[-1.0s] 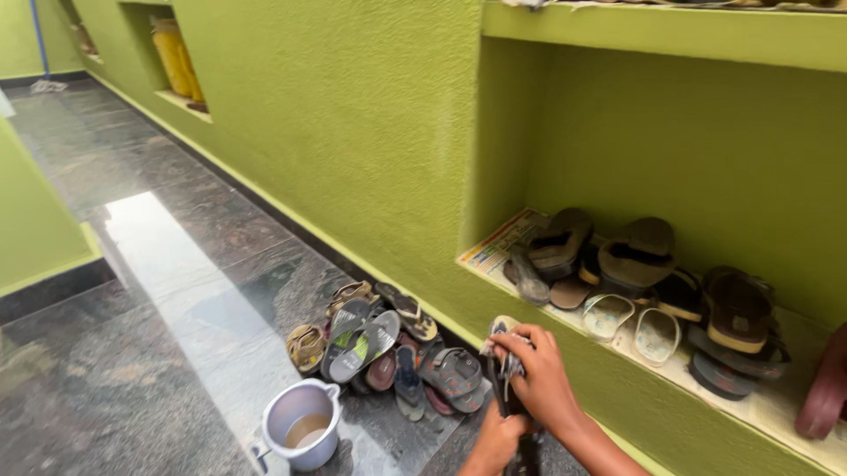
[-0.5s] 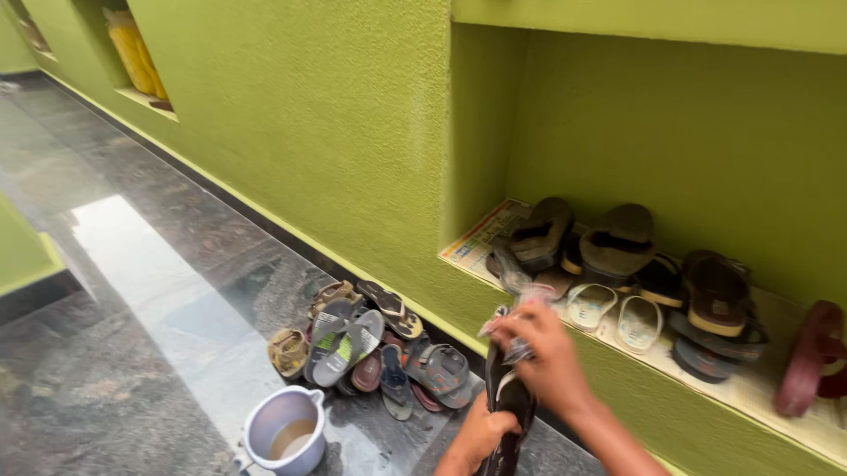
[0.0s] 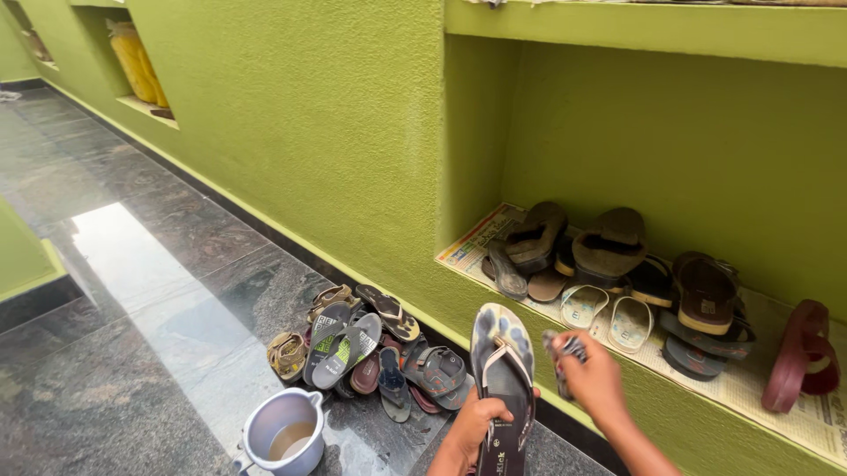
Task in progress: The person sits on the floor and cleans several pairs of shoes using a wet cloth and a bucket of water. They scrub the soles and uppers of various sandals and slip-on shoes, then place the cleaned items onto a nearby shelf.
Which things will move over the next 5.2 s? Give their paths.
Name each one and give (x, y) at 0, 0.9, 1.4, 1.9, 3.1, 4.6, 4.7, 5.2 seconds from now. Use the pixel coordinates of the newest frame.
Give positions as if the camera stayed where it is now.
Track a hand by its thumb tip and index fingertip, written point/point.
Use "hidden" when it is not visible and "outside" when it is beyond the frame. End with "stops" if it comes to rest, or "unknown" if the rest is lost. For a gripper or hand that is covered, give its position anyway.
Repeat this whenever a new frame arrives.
black flip-flop with cream straps: (503, 390) (513, 386) (476, 391) (446, 382) (447, 353) (655, 265) stops
patterned cleaning cloth: (564, 357) (529, 350) (490, 346) (464, 396) (501, 398) (501, 319) (462, 313) (414, 333)
left hand: (504, 417)/(527, 392) (555, 390)/(484, 328) (419, 349)/(466, 339) (396, 355)/(430, 339) (450, 349)/(413, 335) (472, 301)/(472, 288) (429, 323)/(428, 307) (410, 326)/(401, 313)
right hand: (551, 342)/(552, 339) (552, 321)/(530, 329) (480, 351)/(489, 327) (469, 409)/(459, 382) (495, 422)/(508, 401) (488, 312)/(500, 309) (449, 306)/(461, 304) (407, 331)/(417, 323)

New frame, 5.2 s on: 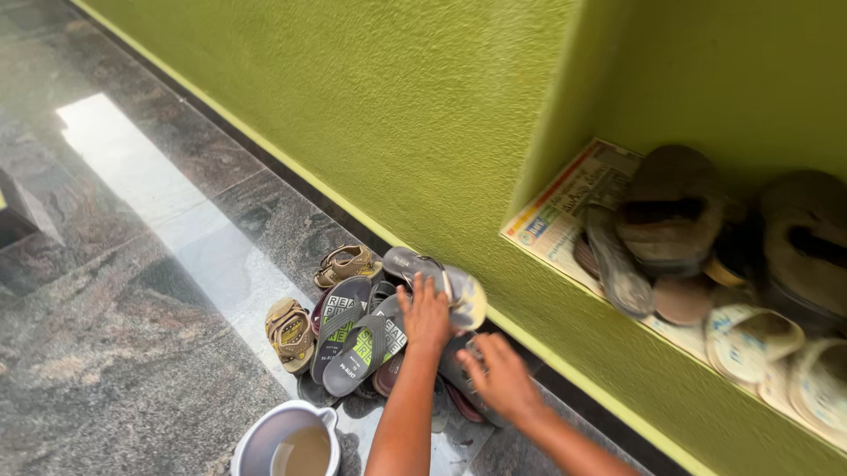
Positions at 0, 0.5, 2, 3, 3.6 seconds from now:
black flip-flop with cream straps: (435, 284) (595, 425) outside outside outside
patterned cleaning cloth: (474, 352) (704, 362) outside outside (750, 442)
left hand: (456, 319)/(443, 299) (564, 368)/(575, 368) outside outside/(602, 428) outside
right hand: (463, 351)/(477, 335) (768, 341)/(725, 331) (780, 440)/(725, 422) outside (753, 462)/(749, 419)

